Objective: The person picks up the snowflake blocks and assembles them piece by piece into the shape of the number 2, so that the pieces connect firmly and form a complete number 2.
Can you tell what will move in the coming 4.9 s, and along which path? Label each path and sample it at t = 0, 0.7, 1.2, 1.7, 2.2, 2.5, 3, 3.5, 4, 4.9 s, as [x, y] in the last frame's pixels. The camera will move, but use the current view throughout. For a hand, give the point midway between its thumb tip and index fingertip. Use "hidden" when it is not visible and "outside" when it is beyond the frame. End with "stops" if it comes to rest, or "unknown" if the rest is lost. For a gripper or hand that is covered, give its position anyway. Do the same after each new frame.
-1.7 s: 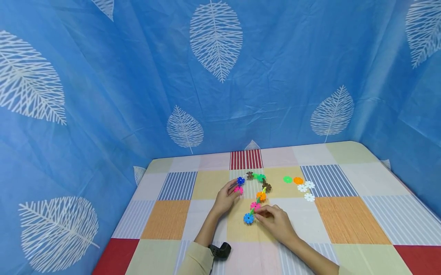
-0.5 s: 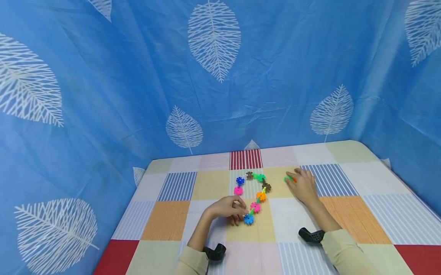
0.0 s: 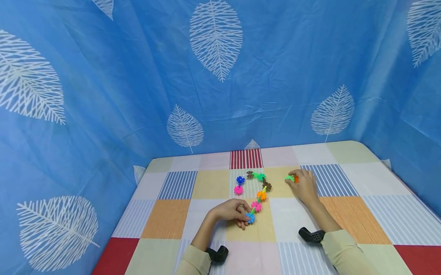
green snowflake block: [290, 178] [266, 196] [260, 205] [259, 206] [258, 207] [260, 208] [260, 210] [260, 210] [260, 211] [259, 206]
orange snowflake block: [296, 180] [296, 180] [296, 180] [296, 180] [296, 180] [296, 180] [296, 180] [298, 179] [299, 180] [270, 197]
left hand: [251, 218] [252, 211] [255, 208] [255, 209] [255, 210] [256, 210] [256, 211] [256, 211] [256, 212] [254, 207]
right hand: [290, 179] [270, 197] [264, 208] [262, 210] [262, 210] [265, 204] [291, 176] [299, 179] [298, 180] [273, 197]

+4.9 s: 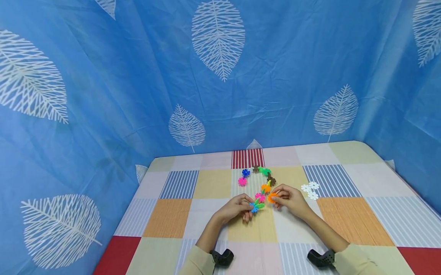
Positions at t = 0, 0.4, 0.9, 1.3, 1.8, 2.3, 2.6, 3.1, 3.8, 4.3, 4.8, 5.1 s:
orange snowflake block: [272, 198] [269, 202] [267, 203] [266, 205] [265, 205] [265, 206] [265, 207] [265, 206] stops
white snowflake block: [314, 186] [314, 186] [314, 186] [314, 186] [314, 186] [314, 186] [314, 186] [314, 186] [315, 185] [315, 182] [290, 186] [279, 194]
right hand: [275, 197] [269, 200] [268, 201] [267, 203] [267, 203] [275, 197] [305, 179] [317, 182] [316, 184] [316, 182] [294, 187] [280, 194]

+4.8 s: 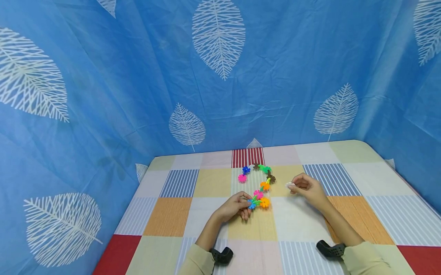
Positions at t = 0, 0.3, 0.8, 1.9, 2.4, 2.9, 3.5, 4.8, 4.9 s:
white snowflake block: [291, 185] [280, 193] [275, 200] stops
right hand: [294, 186] [280, 193] [275, 200] [276, 201] [276, 204] [276, 204] [274, 203] [308, 187] [307, 187]

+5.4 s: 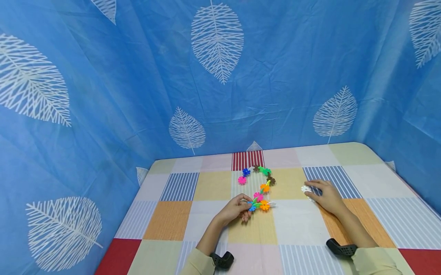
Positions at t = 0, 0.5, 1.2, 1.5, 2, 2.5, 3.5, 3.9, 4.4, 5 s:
white snowflake block: [306, 189] [307, 188] [291, 194] [281, 199] [279, 201] [278, 202] stops
left hand: [254, 204] [254, 205] [254, 204] [253, 203] [253, 203] [253, 206] [254, 207] [254, 206] [254, 206] [263, 193]
right hand: [308, 189] [309, 189] [292, 192] [283, 198] [279, 199] [278, 201] [277, 201] [277, 202] [282, 202] [316, 191]

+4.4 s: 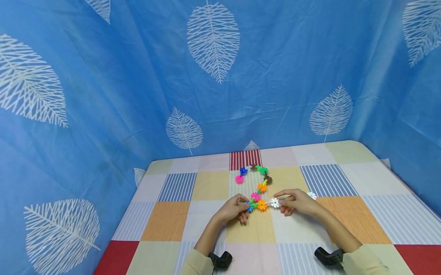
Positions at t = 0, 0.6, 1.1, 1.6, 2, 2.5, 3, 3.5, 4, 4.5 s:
white snowflake block: [312, 195] [312, 195] [311, 196] [292, 198] [285, 201] [283, 201] [281, 203] [281, 202] [282, 201] [286, 201]
left hand: [251, 205] [261, 192] [278, 203] [274, 203] [274, 203] [274, 204] [274, 204] [269, 201] [249, 207] [253, 206]
right hand: [279, 200] [313, 189] [315, 196] [294, 198] [286, 201] [283, 203] [282, 205] [282, 205] [282, 205] [285, 205]

